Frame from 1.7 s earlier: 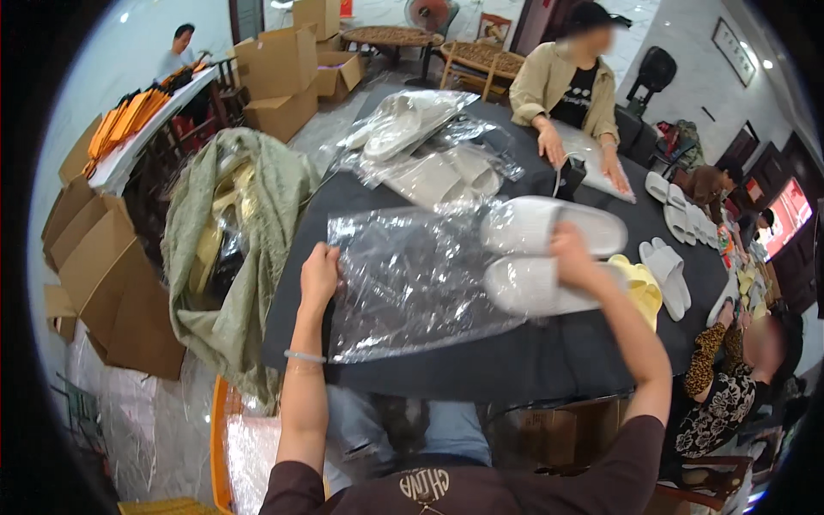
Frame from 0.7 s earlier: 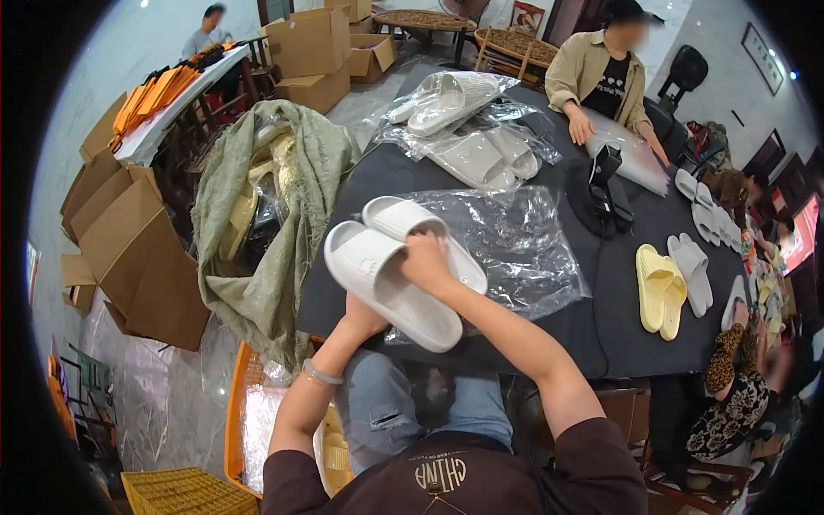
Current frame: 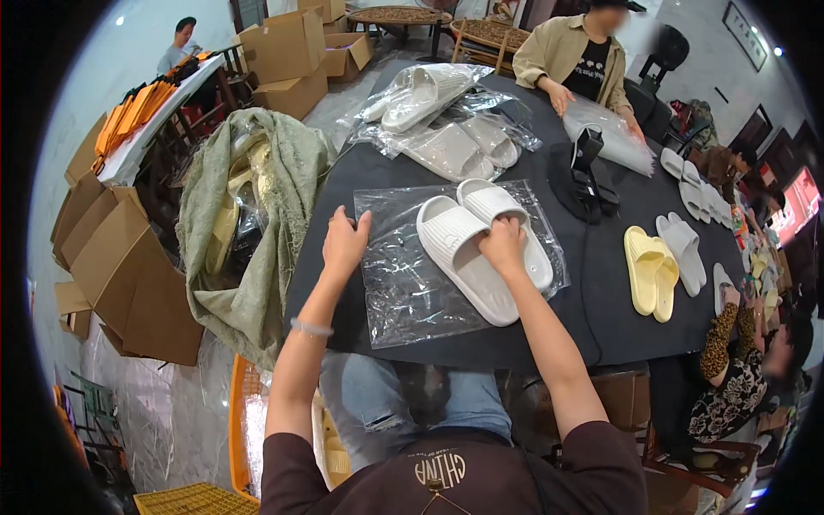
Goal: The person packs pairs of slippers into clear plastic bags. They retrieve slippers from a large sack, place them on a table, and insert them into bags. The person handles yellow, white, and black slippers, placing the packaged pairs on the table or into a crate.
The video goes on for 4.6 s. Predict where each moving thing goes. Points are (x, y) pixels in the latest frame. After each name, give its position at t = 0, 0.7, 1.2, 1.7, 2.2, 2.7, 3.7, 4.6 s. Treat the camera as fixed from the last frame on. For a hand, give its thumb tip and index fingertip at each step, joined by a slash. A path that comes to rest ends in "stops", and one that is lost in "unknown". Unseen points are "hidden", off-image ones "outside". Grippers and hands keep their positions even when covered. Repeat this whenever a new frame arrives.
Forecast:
pair of white slippers: (484, 248) (449, 270) (517, 265) (460, 300) (500, 284) (500, 284) (520, 274) (638, 285)
clear plastic bag: (453, 261) (453, 261) (453, 261) (453, 261) (453, 261) (466, 275) (454, 271) (454, 271)
left hand: (368, 220)/(342, 212) (383, 246)/(377, 217) (380, 274)/(369, 242) (385, 321)/(371, 278) (376, 318)/(365, 280) (414, 370)/(403, 314) (394, 360)/(399, 311) unknown
right hand: (480, 235)/(489, 227) (451, 261)/(457, 250) (515, 247)/(526, 241) (464, 301)/(467, 280) (554, 298)/(556, 289) (570, 329)/(566, 343) (518, 271)/(526, 254) (643, 284)/(646, 279)

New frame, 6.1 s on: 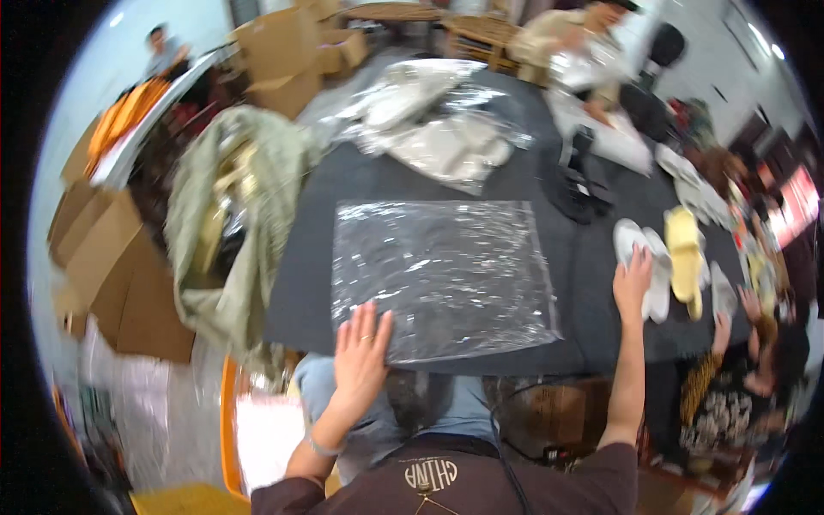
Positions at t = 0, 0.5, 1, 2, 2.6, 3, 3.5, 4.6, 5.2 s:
pair of yellow slippers: hidden hidden (229, 210) (185, 202) (405, 226) (419, 266) (419, 266) (419, 266) (424, 251)
clear plastic bag: hidden hidden (231, 213) (181, 220) (443, 243) (443, 282) (439, 275) (442, 268) (433, 267)
left hand: (375, 357)/(384, 314) (317, 318)/(300, 288) (221, 234)/(212, 243) (139, 191)/(147, 200) (335, 176)/(346, 177) (345, 295)/(337, 279) (355, 320)/(350, 318) (345, 349)/(344, 347) (343, 359)/(343, 356)
right hand: (620, 267)/(633, 246) (488, 308)/(484, 296) (502, 316)/(498, 305) (498, 316)/(498, 298) (482, 320)/(495, 283) (546, 318)/(563, 292) (550, 291)/(542, 292) (528, 292)/(517, 272) (437, 255)/(431, 240)

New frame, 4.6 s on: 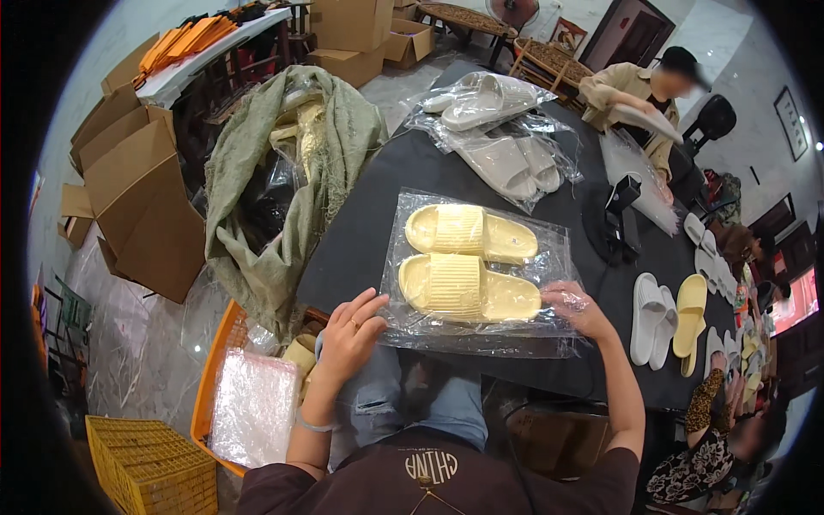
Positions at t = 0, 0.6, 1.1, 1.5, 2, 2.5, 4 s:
pair of yellow slippers: (470, 263) (472, 252) (476, 254) (483, 259) (635, 277) (516, 244) (512, 275)
left hand: (378, 326)/(380, 324) (373, 335)/(376, 332) (397, 259)/(398, 233) (412, 267)/(408, 236) (420, 283)/(405, 240) (409, 251)/(418, 230) (413, 260)/(407, 231)
right hand: (554, 312)/(548, 292) (477, 259)/(475, 244) (474, 263)/(474, 245) (487, 264)/(483, 247) (638, 282)/(637, 270) (545, 245)/(549, 225) (505, 265)/(520, 263)

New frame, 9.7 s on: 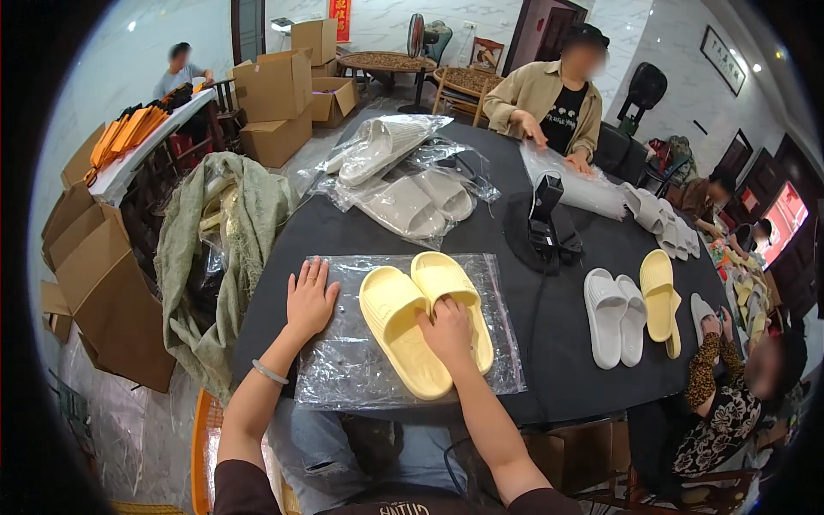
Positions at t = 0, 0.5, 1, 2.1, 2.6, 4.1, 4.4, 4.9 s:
pair of yellow slippers: (426, 322) (425, 322) (439, 320) (458, 305) (416, 302) (613, 325) (610, 312) (618, 319)
right hand: (421, 313)/(434, 307) (419, 312)/(434, 307) (431, 307)/(443, 304) (455, 291)/(474, 287) (414, 293)/(429, 296) (616, 319)/(622, 321) (615, 308)/(624, 311) (483, 275)/(500, 250)

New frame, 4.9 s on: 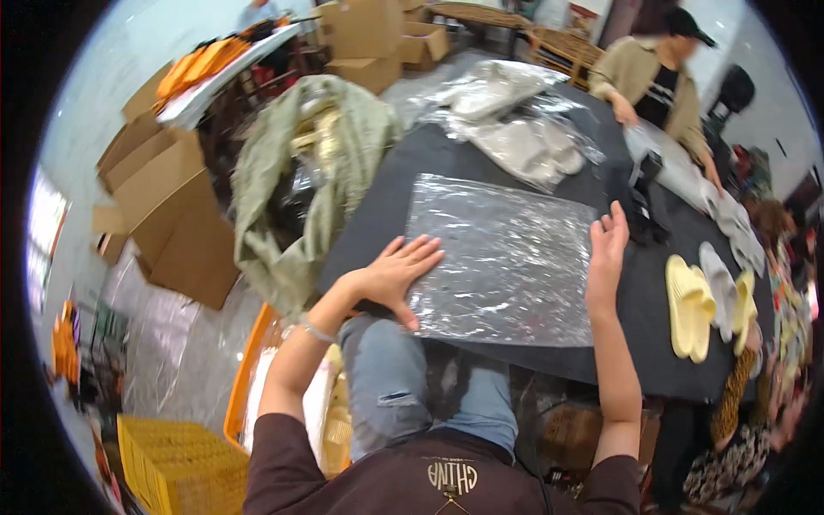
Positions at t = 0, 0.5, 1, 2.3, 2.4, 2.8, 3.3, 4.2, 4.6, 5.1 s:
pair of yellow slippers: hidden hidden hidden hidden (298, 104) (482, 92) (528, 208) (517, 249) (515, 274) (515, 273)
clear plastic bag: hidden hidden hidden hidden (298, 114) (470, 106) (537, 232) (528, 265) (532, 278) (526, 275)
left hand: (409, 334)/(440, 251) (402, 249)/(408, 212) (317, 178)/(312, 178) unknown
right hand: (598, 226)/(615, 206) (488, 230)/(488, 218) (459, 226)/(458, 219) (457, 226)/(454, 222) (462, 225)/(460, 220) (461, 251)/(469, 187) (610, 255)/(596, 240) (603, 249)/(596, 249) (628, 231)/(612, 227) (516, 272)/(504, 245)

